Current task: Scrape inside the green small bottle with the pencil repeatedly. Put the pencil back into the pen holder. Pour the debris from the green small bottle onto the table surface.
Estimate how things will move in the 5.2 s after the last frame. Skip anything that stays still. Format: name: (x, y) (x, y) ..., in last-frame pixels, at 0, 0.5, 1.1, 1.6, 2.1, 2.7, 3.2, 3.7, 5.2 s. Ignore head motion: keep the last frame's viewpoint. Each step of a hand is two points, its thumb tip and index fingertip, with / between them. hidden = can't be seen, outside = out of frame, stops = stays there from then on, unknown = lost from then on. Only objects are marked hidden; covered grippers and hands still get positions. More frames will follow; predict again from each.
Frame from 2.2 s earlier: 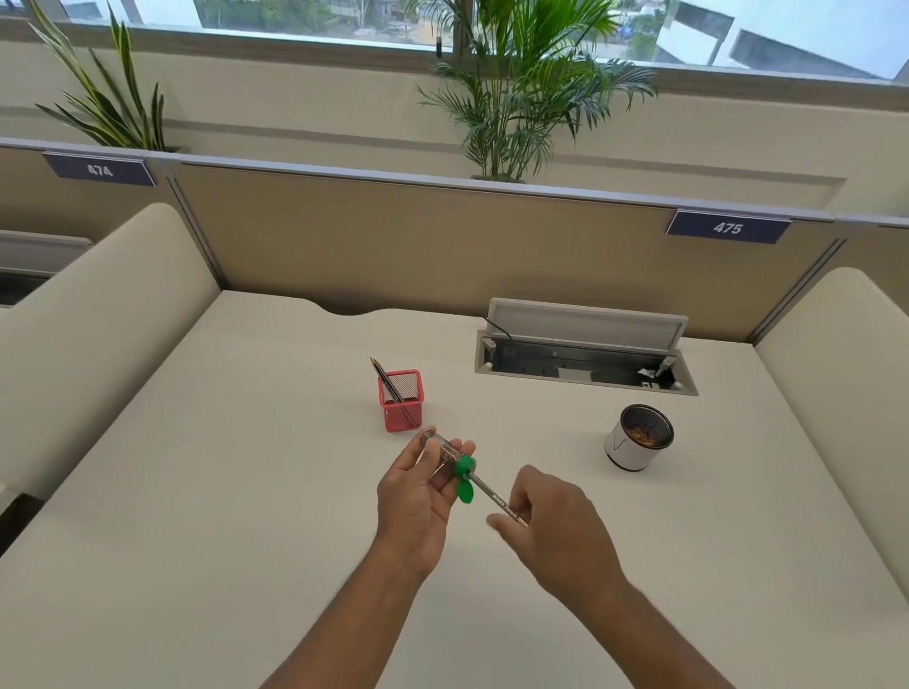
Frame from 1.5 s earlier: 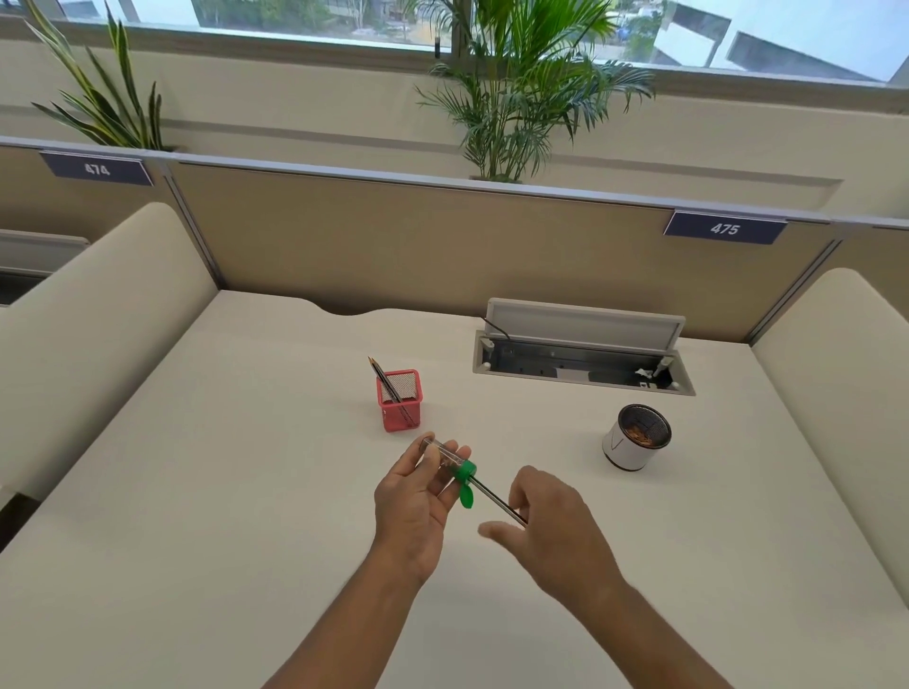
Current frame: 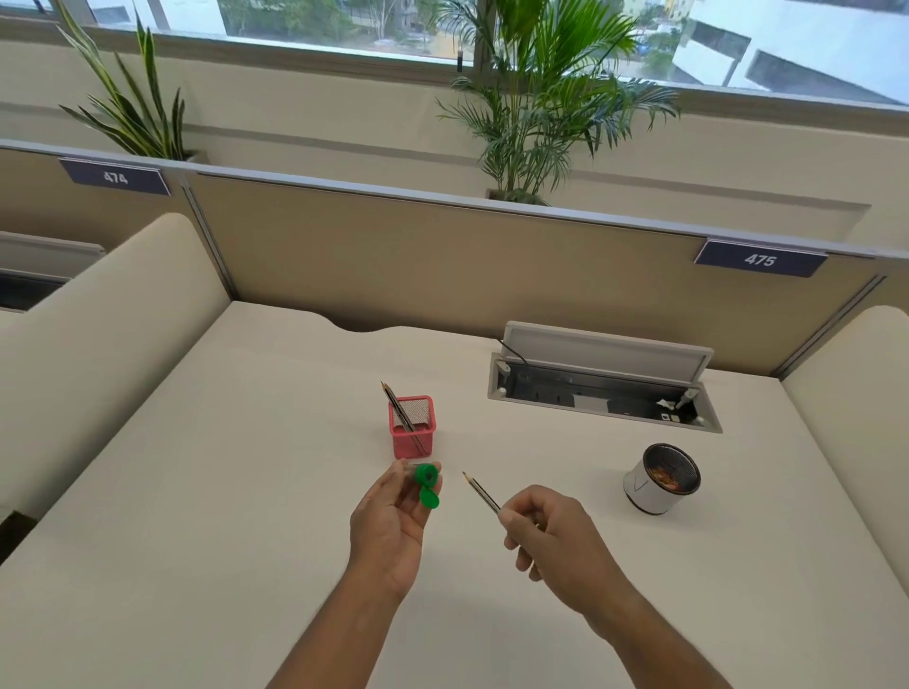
dark striped pencil: (493, 504) (426, 387) (405, 407) (405, 414) stops
small clear bottle: (411, 470) (380, 468) (377, 464) (388, 456) (434, 468) (554, 518) (585, 537) (543, 515) (490, 471)
green bottle cap: (425, 475) (390, 469) (389, 464) (400, 456) (446, 466) (573, 509) (612, 523) (563, 500) (575, 478)
left hand: (403, 468)/(417, 464) (373, 463)/(382, 460) (366, 460)/(376, 455) (380, 452)/(388, 447) (427, 460)/(445, 462) (547, 517)/(542, 512) (599, 547)/(597, 527) (552, 517)/(564, 525) (500, 480)/(503, 457)
right hand: (508, 514)/(506, 526) (427, 377)/(422, 377) (415, 401)/(410, 407) (413, 402)/(411, 410) (441, 499)/(449, 457) (585, 496)/(571, 497) (608, 527)/(603, 512) (547, 495)/(558, 507) (569, 484)/(570, 475)

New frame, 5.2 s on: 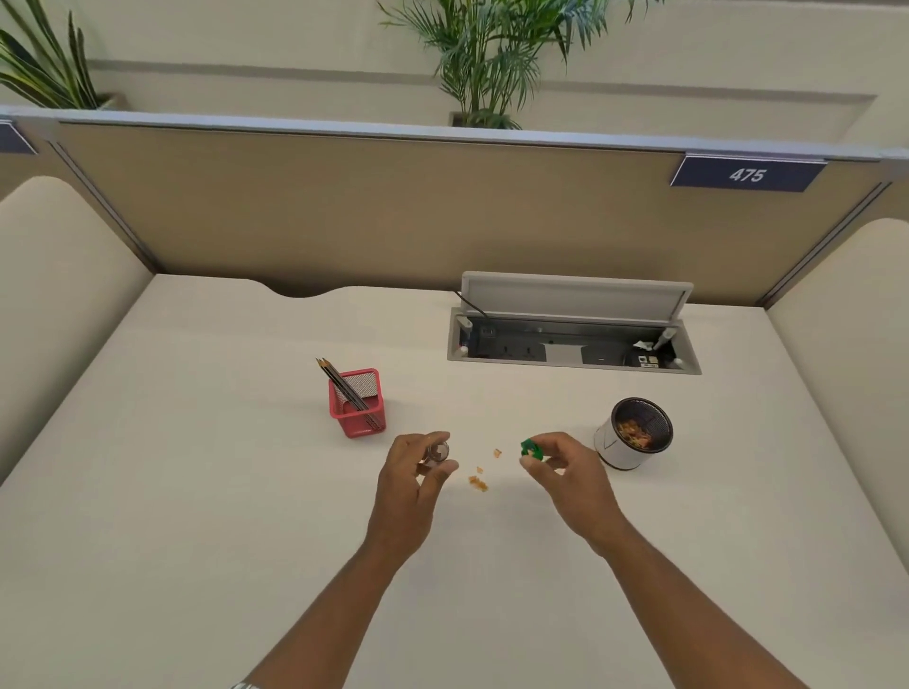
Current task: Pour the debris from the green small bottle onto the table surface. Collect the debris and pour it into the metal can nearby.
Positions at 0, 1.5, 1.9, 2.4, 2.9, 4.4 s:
small clear bottle: (436, 453) (558, 473) (667, 417) (673, 409) (667, 404) (447, 496)
green bottle cap: (531, 450) (530, 481) stops
left hand: (448, 461)/(449, 436) (564, 489)/(565, 455) (499, 478)/(486, 442) (447, 522)/(430, 448) (445, 520)/(431, 445) (453, 499)/(453, 508)
right hand: (525, 457)/(527, 446) (568, 463)/(549, 477) (693, 408)/(700, 417) (655, 412)/(676, 399) (656, 409)/(686, 382) (484, 507)/(488, 496)

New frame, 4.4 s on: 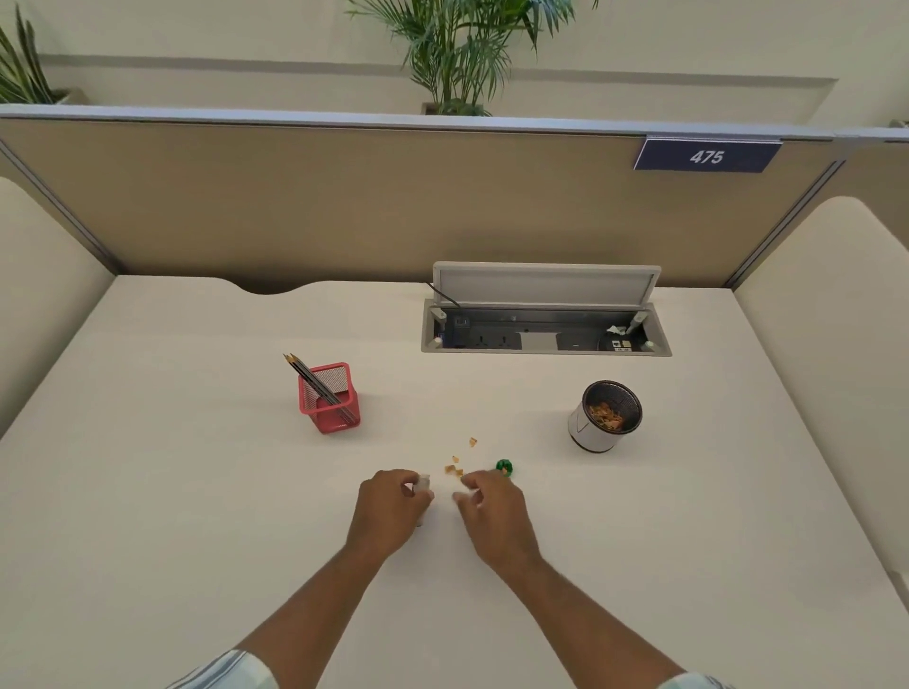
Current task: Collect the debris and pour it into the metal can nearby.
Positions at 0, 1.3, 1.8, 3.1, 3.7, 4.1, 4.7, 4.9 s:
small clear bottle: (422, 486) (406, 486) (413, 485) (441, 481) (457, 481) (468, 481) stops
green bottle cap: (504, 466) (504, 466) (504, 466) (499, 462) (615, 371) (630, 385) stops
pencil shavings: (453, 469) hidden (613, 392) hidden hidden hidden hidden hidden
left hand: (427, 489)/(428, 498) (414, 494)/(403, 489) (419, 484)/(410, 484) (447, 478)/(442, 479) (463, 473)/(458, 481) (474, 477)/(470, 481) stops
right hand: (459, 495)/(463, 485) (482, 473)/(465, 473) (634, 393)/(617, 390) (494, 463)/(507, 462) (625, 367)/(614, 364) (631, 384)/(628, 368) (626, 387)/(645, 353) (626, 386)/(644, 358)

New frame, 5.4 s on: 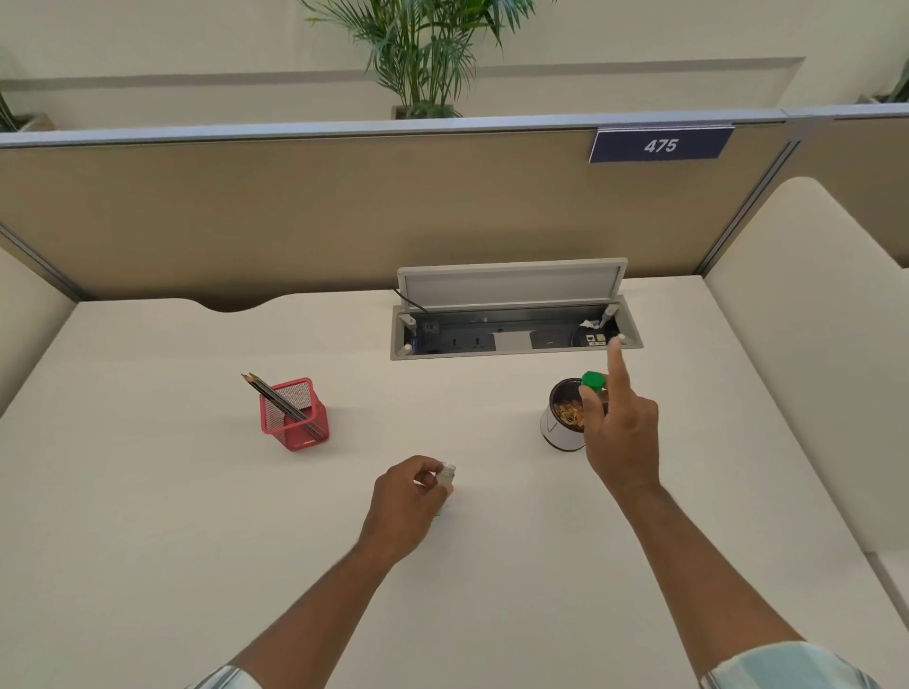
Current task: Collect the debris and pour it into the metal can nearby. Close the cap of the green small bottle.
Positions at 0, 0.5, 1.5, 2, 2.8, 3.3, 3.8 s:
small clear bottle: (443, 477) (456, 455) (453, 468) (445, 482) (449, 484) (413, 486) (405, 484)
green bottle cap: (594, 381) (615, 389) (495, 460) (478, 478) (478, 483) (428, 475) (409, 470)
left hand: (450, 475)/(447, 475) (457, 466)/(465, 449) (457, 476)/(466, 449) (454, 490)/(462, 461) (456, 493)/(461, 464) (419, 490)/(419, 476) (406, 486)/(402, 497)
right hand: (587, 389)/(610, 351) (628, 387)/(611, 384) (495, 477)/(494, 443) (480, 495)/(474, 461) (479, 436)/(479, 513) (491, 434)/(481, 495) (485, 464)/(506, 496)

